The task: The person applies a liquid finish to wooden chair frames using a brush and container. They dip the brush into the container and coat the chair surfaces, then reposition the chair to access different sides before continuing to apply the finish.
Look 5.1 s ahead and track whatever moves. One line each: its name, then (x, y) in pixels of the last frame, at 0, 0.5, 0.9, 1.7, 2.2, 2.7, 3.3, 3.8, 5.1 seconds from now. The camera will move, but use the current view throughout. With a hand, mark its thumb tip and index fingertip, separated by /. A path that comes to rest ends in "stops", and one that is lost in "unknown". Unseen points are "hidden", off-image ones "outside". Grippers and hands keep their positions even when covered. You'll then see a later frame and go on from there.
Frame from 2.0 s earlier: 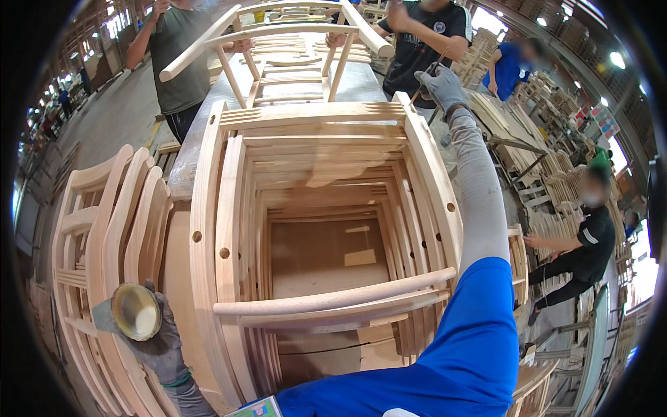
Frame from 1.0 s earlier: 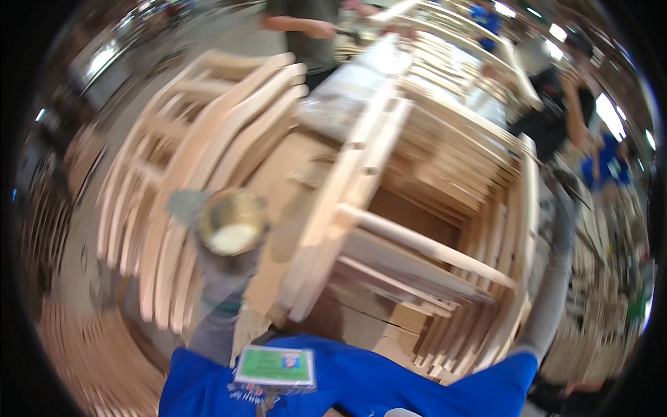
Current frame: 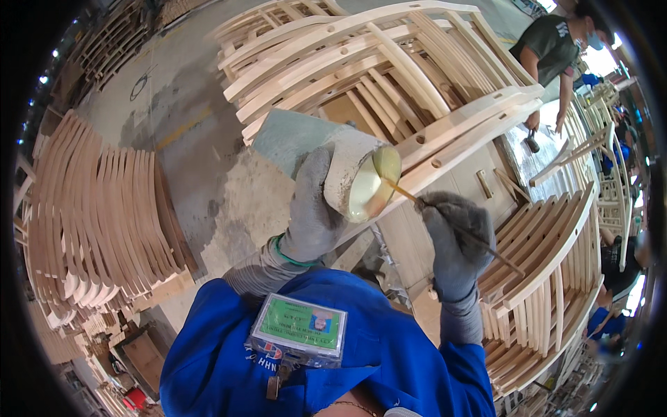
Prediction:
white glue cup with flat metal blade: (359, 179) (341, 153) (324, 149) (294, 151) (294, 151) (297, 146) (275, 131) (267, 121) (247, 136)
thin wooden brush stick: (453, 226) (418, 225) (471, 127) (461, 127) (458, 121) (396, 176) (354, 186) outside (330, 1)
left hand: (359, 192)/(344, 147) (285, 151)/(318, 127) (335, 175)/(298, 127) (306, 176)/(261, 134) (303, 180)/(259, 135) (309, 170)/(266, 125) (225, 137)/(262, 103) (230, 127)/(242, 111) (208, 149)/(224, 127)
right hand: (421, 221)/(438, 215) (418, 233)/(431, 226) (473, 124)/(475, 127) (438, 123)/(447, 130) (438, 122)/(445, 126) (384, 172)/(399, 160) (350, 204)/(361, 185) outside (321, 5)/(331, 6)

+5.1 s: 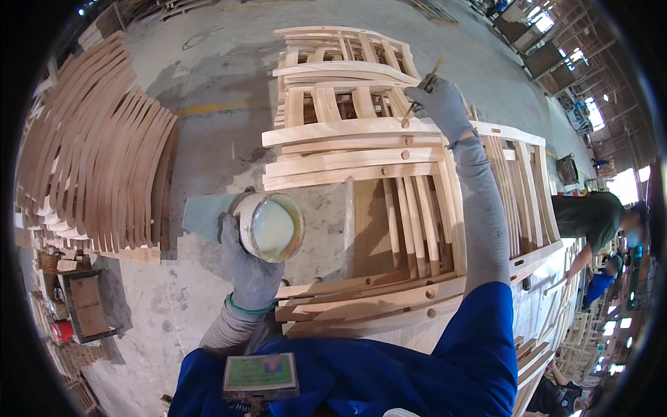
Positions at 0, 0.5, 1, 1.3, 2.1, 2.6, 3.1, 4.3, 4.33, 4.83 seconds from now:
white glue cup with flat metal blade: (269, 225) (292, 230) (304, 248) (321, 245) (269, 219) (278, 216) (274, 221) (251, 243) (251, 243) (307, 287)
thin wooden brush stick: (424, 90) (419, 262) (390, 330) (395, 340) (525, 122) (524, 128) (529, 134) (539, 147) (542, 148) (566, 344)
left hand: (223, 221)/(248, 199) (253, 229)/(269, 193) (239, 245)/(283, 210) (271, 256)/(300, 212) (243, 219)/(255, 190) (268, 219)/(255, 190) (284, 231)/(253, 197) (220, 239)/(241, 209) (221, 239)/(243, 210) (322, 314)/(311, 250)
right hand: (413, 90)/(421, 95) (405, 268)/(420, 238) (377, 344)/(390, 343) (375, 352)/(389, 335) (523, 118)/(520, 119) (516, 123)/(515, 125) (520, 126)/(519, 129) (532, 142)/(532, 136) (535, 142)/(535, 138) (574, 346)/(574, 330)

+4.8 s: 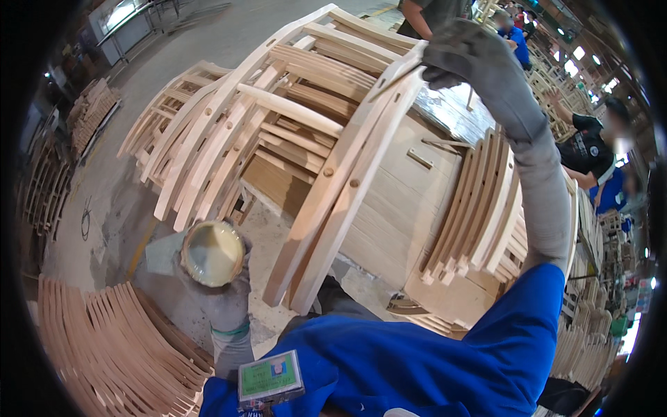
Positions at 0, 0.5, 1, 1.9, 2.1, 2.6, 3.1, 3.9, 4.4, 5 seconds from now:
white glue cup with flat metal blade: (212, 253) (347, 278) (434, 206) (301, 181) (267, 198) (258, 195) (259, 195) (363, 179) (538, 231) (515, 213)
thin wooden brush stick: (432, 63) (437, 287) (518, 230) (413, 63) (400, 46) (389, 51) (380, 51) (500, 81) (577, 254) (564, 276)
left hand: (234, 259)/(196, 232) (340, 298)/(338, 237) (391, 209)/(401, 173) (321, 191)/(271, 176) (290, 206)/(232, 201) (282, 202)/(226, 196) (281, 205)/(226, 195) (386, 201)/(338, 161) (530, 210)/(533, 202) unknown
right hand: (432, 51)/(428, 50) (420, 300)/(425, 281) (531, 233)/(531, 220) (412, 54)/(410, 58) (390, 41)/(395, 47) (379, 52)/(389, 56) (374, 59)/(380, 61) (503, 76)/(497, 74) (570, 251)/(575, 248) (561, 279)/(565, 275)

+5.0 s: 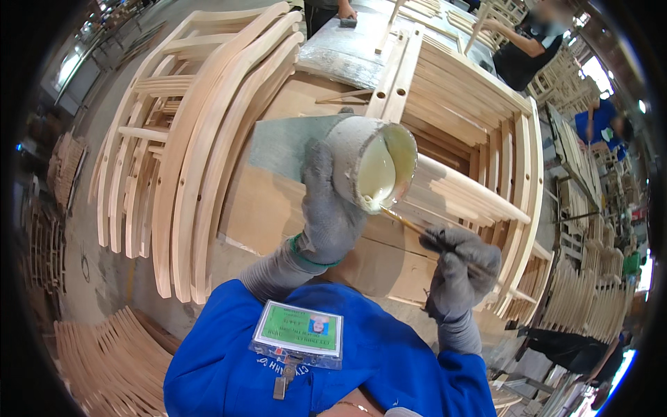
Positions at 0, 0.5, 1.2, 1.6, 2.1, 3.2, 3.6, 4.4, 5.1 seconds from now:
white glue cup with flat metal blade: (334, 158) (305, 146) (282, 141) (298, 138) (345, 150) (355, 159) (353, 155) (412, 168) (385, 129)
thin wooden brush stick: (454, 253) (455, 58) (427, 61) (443, 72) (428, 247) (572, 176) (562, 169) (511, 213) (476, 196)
right hand: (447, 260)/(460, 251) (441, 53)/(443, 59) (414, 61)/(419, 64) (433, 72)/(434, 69) (416, 255)/(418, 250) (568, 166)/(567, 171) (559, 164)/(560, 168) (527, 222)/(536, 214) (485, 200)/(490, 190)

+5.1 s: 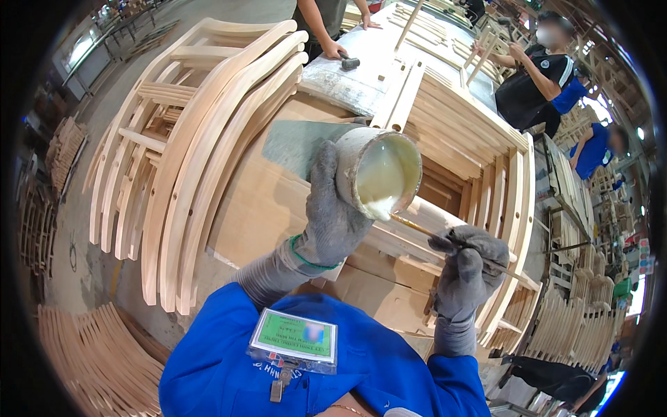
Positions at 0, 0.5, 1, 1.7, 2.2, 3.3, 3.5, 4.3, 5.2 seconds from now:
white glue cup with flat metal blade: (376, 173) (362, 141) (322, 137) (314, 142) (316, 139) (325, 137) (340, 148) (301, 133) (285, 129)
thin wooden brush stick: (459, 247) (449, 151) (443, 39) (437, 38) (433, 40) (429, 207) (435, 230) (562, 133) (555, 143)
left hand: (338, 156)/(359, 132) (329, 137)/(336, 119) (285, 130)/(304, 115) (279, 135)/(298, 120) (280, 133)/(299, 117) (282, 151)/(292, 107) (287, 155)/(321, 116) (271, 130)/(287, 112) (272, 129)/(278, 115)
right hand: (467, 252)/(473, 242) (472, 164)/(474, 155) (438, 29)/(440, 36) (427, 36)/(431, 41) (423, 38)/(425, 41) (440, 239)/(448, 224) (430, 242)/(446, 227) (560, 124)/(563, 130) (549, 134)/(553, 140)

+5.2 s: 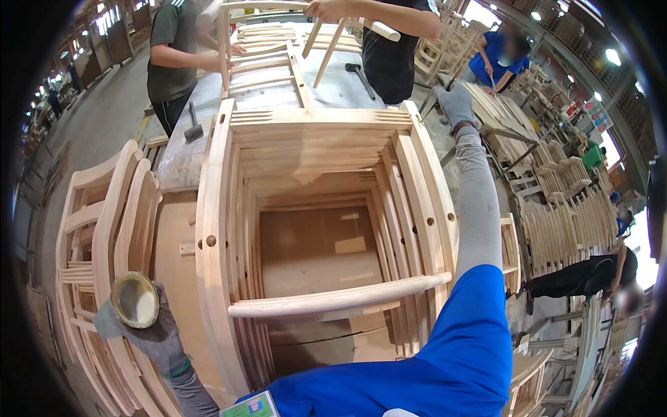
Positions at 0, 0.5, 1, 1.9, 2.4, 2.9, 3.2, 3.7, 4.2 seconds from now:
white glue cup with flat metal blade: (134, 300) (137, 299) (129, 327) outside outside outside outside outside outside
thin wooden brush stick: (446, 90) (448, 97) (431, 122) outside outside outside outside (108, 364) (107, 361)
left hand: (124, 312)/(123, 288) (120, 312)/(127, 283) (116, 348)/(116, 310) outside unknown
right hand: (434, 85)/(442, 87) (436, 89)/(439, 92) (436, 130)/(427, 116) outside outside outside outside (105, 364)/(106, 359) (107, 364)/(111, 362)

